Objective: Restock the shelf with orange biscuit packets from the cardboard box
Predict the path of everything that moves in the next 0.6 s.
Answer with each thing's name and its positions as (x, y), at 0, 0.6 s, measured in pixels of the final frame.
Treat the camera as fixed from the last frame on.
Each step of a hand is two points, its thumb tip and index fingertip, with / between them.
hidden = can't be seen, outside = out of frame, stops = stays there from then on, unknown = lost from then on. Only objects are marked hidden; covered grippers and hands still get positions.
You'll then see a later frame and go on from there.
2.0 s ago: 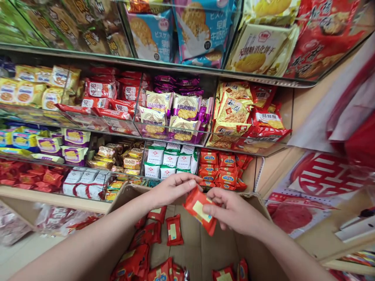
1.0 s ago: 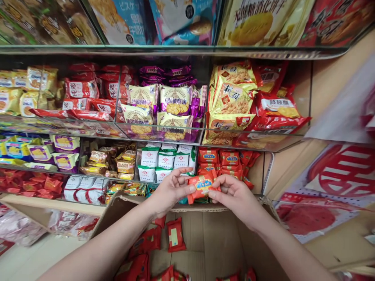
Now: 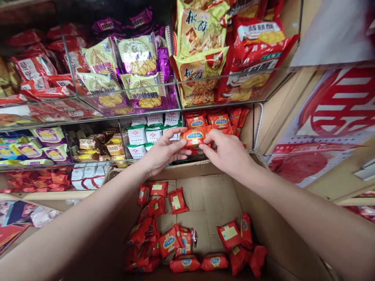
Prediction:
orange biscuit packet: (195, 137) (200, 122)
left hand: (187, 143)/(187, 131) (198, 113)/(198, 111)
right hand: (203, 145)/(204, 145) (212, 148)/(209, 151)

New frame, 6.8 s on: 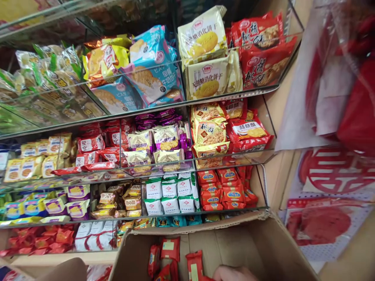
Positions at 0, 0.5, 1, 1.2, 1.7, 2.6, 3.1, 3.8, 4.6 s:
orange biscuit packet: hidden outside (227, 245) (216, 247) (216, 247) (225, 210) (235, 176) (217, 174) (216, 182)

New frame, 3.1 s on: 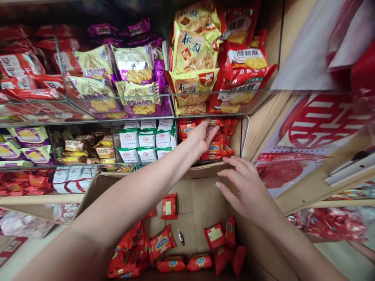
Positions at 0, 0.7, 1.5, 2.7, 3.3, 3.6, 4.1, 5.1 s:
orange biscuit packet: (213, 126) (196, 125) (191, 127) hidden hidden hidden hidden hidden
orange biscuit packet: (170, 206) (170, 206) (170, 206) (187, 159) (181, 158) (182, 158) (184, 147) (186, 131)
left hand: (211, 119)/(213, 121) (191, 116)/(194, 113) (190, 131)/(188, 128) (182, 158)/(184, 143) (177, 157)/(176, 145) (175, 163)/(174, 142) (181, 156)/(180, 140) (176, 141)/(184, 135)
right hand: (222, 182)/(220, 176) (226, 183)/(223, 179) (226, 187)/(225, 183) (187, 156)/(187, 151) (192, 164)/(187, 161) (189, 166)/(189, 154) (193, 158)/(192, 154) (194, 134)/(198, 134)

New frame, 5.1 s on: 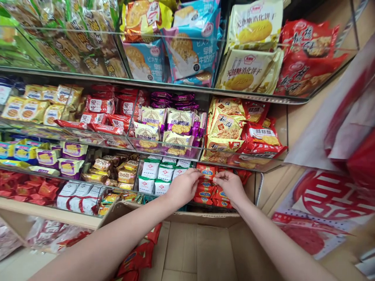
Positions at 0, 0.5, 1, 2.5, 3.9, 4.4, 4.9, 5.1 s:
left hand: (197, 181)/(205, 177) (199, 190)/(204, 177) (201, 188)/(203, 179) (198, 193)/(204, 180) (193, 211)/(198, 206) unknown
right hand: (214, 178)/(216, 178) (213, 182)/(212, 184) (210, 182)/(210, 172) (206, 194)/(204, 182) (213, 188)/(210, 185) unknown

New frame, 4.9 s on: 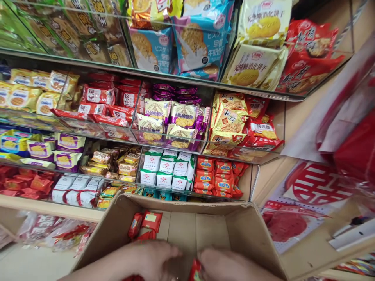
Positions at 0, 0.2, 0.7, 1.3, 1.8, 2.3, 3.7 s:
orange biscuit packet: hidden (196, 236) (203, 210) (211, 204) (252, 185) (242, 188) (241, 188)

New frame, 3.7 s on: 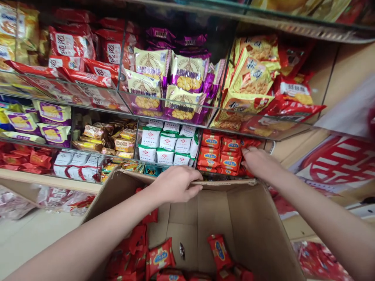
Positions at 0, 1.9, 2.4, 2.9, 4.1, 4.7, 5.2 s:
orange biscuit packet: (170, 276) hidden hidden (167, 233) (196, 170) stops
left hand: (200, 187)/(202, 183) (196, 197)/(194, 192) (195, 195)/(199, 189) (197, 168)/(200, 178) (192, 165)/(190, 161) stops
right hand: (244, 162)/(244, 156) (155, 280)/(153, 272) unknown

